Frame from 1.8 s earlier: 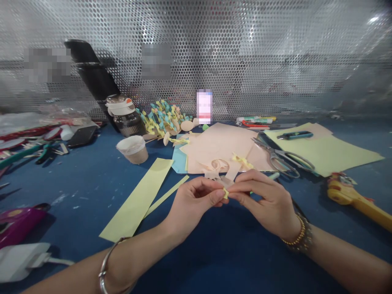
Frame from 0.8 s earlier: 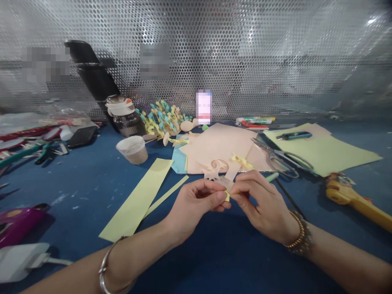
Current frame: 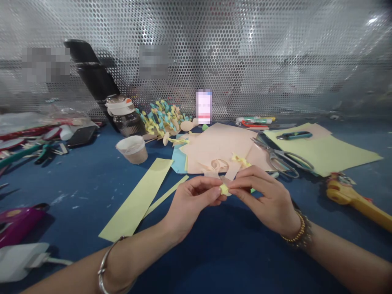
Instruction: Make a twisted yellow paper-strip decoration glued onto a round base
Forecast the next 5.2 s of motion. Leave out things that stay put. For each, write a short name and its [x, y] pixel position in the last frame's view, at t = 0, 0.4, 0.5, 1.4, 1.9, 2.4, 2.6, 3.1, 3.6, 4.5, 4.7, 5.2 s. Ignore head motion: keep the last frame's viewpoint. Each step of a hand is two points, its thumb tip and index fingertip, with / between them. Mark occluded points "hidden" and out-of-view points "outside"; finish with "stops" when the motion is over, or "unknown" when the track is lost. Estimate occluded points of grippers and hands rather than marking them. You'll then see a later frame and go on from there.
left hand: [222, 189]/[222, 184] [226, 194]/[225, 187] [229, 198]/[226, 186] [224, 192]/[225, 185] [223, 191]/[224, 187] [222, 191]/[223, 191] [221, 191]/[222, 193] [220, 190]/[220, 193] [224, 194]/[225, 184] [225, 195]/[223, 190] [227, 195]/[224, 192] [231, 199]/[226, 192]
right hand: [233, 189]/[229, 188] [233, 188]/[232, 192] [234, 187]/[232, 191] [233, 188]/[230, 188] [234, 187]/[234, 192] [233, 190]/[233, 195] [233, 191]/[233, 197] [232, 192]/[232, 199] [235, 188]/[231, 183] [235, 192]/[231, 191] [236, 191]/[232, 193] [235, 194]/[233, 196]

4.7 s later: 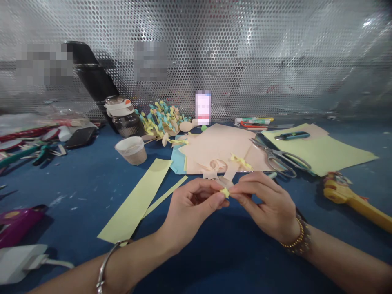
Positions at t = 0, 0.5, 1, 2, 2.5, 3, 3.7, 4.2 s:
left hand: [225, 195]/[223, 192] [229, 199]/[224, 192] [229, 199]/[223, 191] [230, 202]/[229, 191] [227, 198]/[222, 190] [228, 198]/[222, 189] [227, 196]/[226, 188] [224, 195]/[223, 186]
right hand: [234, 191]/[230, 193] [233, 193]/[232, 196] [233, 194]/[230, 194] [232, 196]/[233, 200] [233, 193]/[230, 193] [232, 191]/[229, 193] [233, 191]/[231, 195] [231, 188]/[226, 185]

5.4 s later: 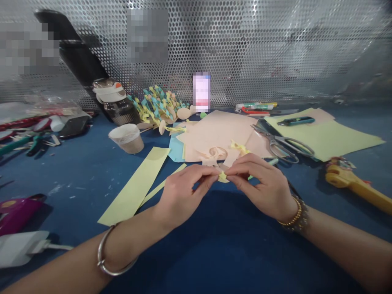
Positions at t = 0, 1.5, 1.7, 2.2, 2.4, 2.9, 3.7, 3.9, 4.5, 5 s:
left hand: [213, 176]/[219, 174] [213, 180]/[219, 179] [214, 175]/[219, 174] [221, 182]/[221, 178] [222, 182]/[222, 177] [220, 178]/[223, 169] [222, 180]/[222, 168] stops

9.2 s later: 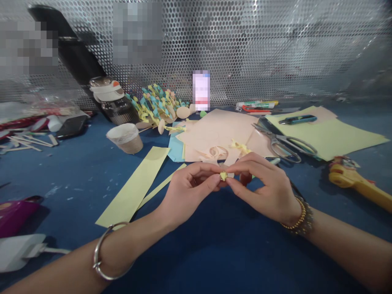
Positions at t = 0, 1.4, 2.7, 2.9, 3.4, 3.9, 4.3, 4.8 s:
left hand: [221, 178]/[222, 172] [219, 174]/[220, 169] [220, 175]/[221, 173] [218, 177]/[220, 175] [213, 179]/[219, 179] [223, 182]/[227, 166] [223, 183]/[222, 171] [217, 175]/[222, 172]

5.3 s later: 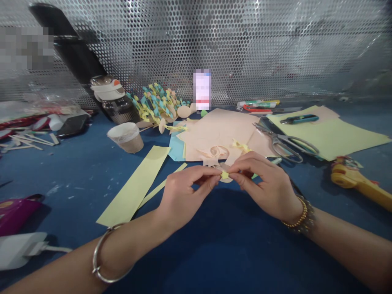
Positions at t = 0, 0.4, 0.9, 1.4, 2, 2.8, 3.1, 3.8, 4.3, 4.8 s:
small yellow paper star: [225, 175] [224, 176] [224, 174] [222, 173] [225, 174] [223, 175] [224, 176] [250, 145] stops
left hand: [216, 177]/[221, 175] [214, 178]/[221, 176] [216, 172]/[223, 166] [220, 172]/[221, 169] [216, 178]/[221, 174] [223, 178]/[224, 169] [220, 174]/[218, 160] [189, 149]/[187, 142] [180, 148]/[182, 146] [189, 165]/[188, 164]
right hand: [232, 173]/[228, 174] [233, 175]/[227, 176] [233, 175]/[228, 175] [231, 177]/[226, 175] [232, 173]/[227, 173] [232, 176]/[228, 175] [230, 176]/[221, 170] [255, 145]/[251, 144] [254, 146]/[250, 147] [255, 144]/[249, 142]

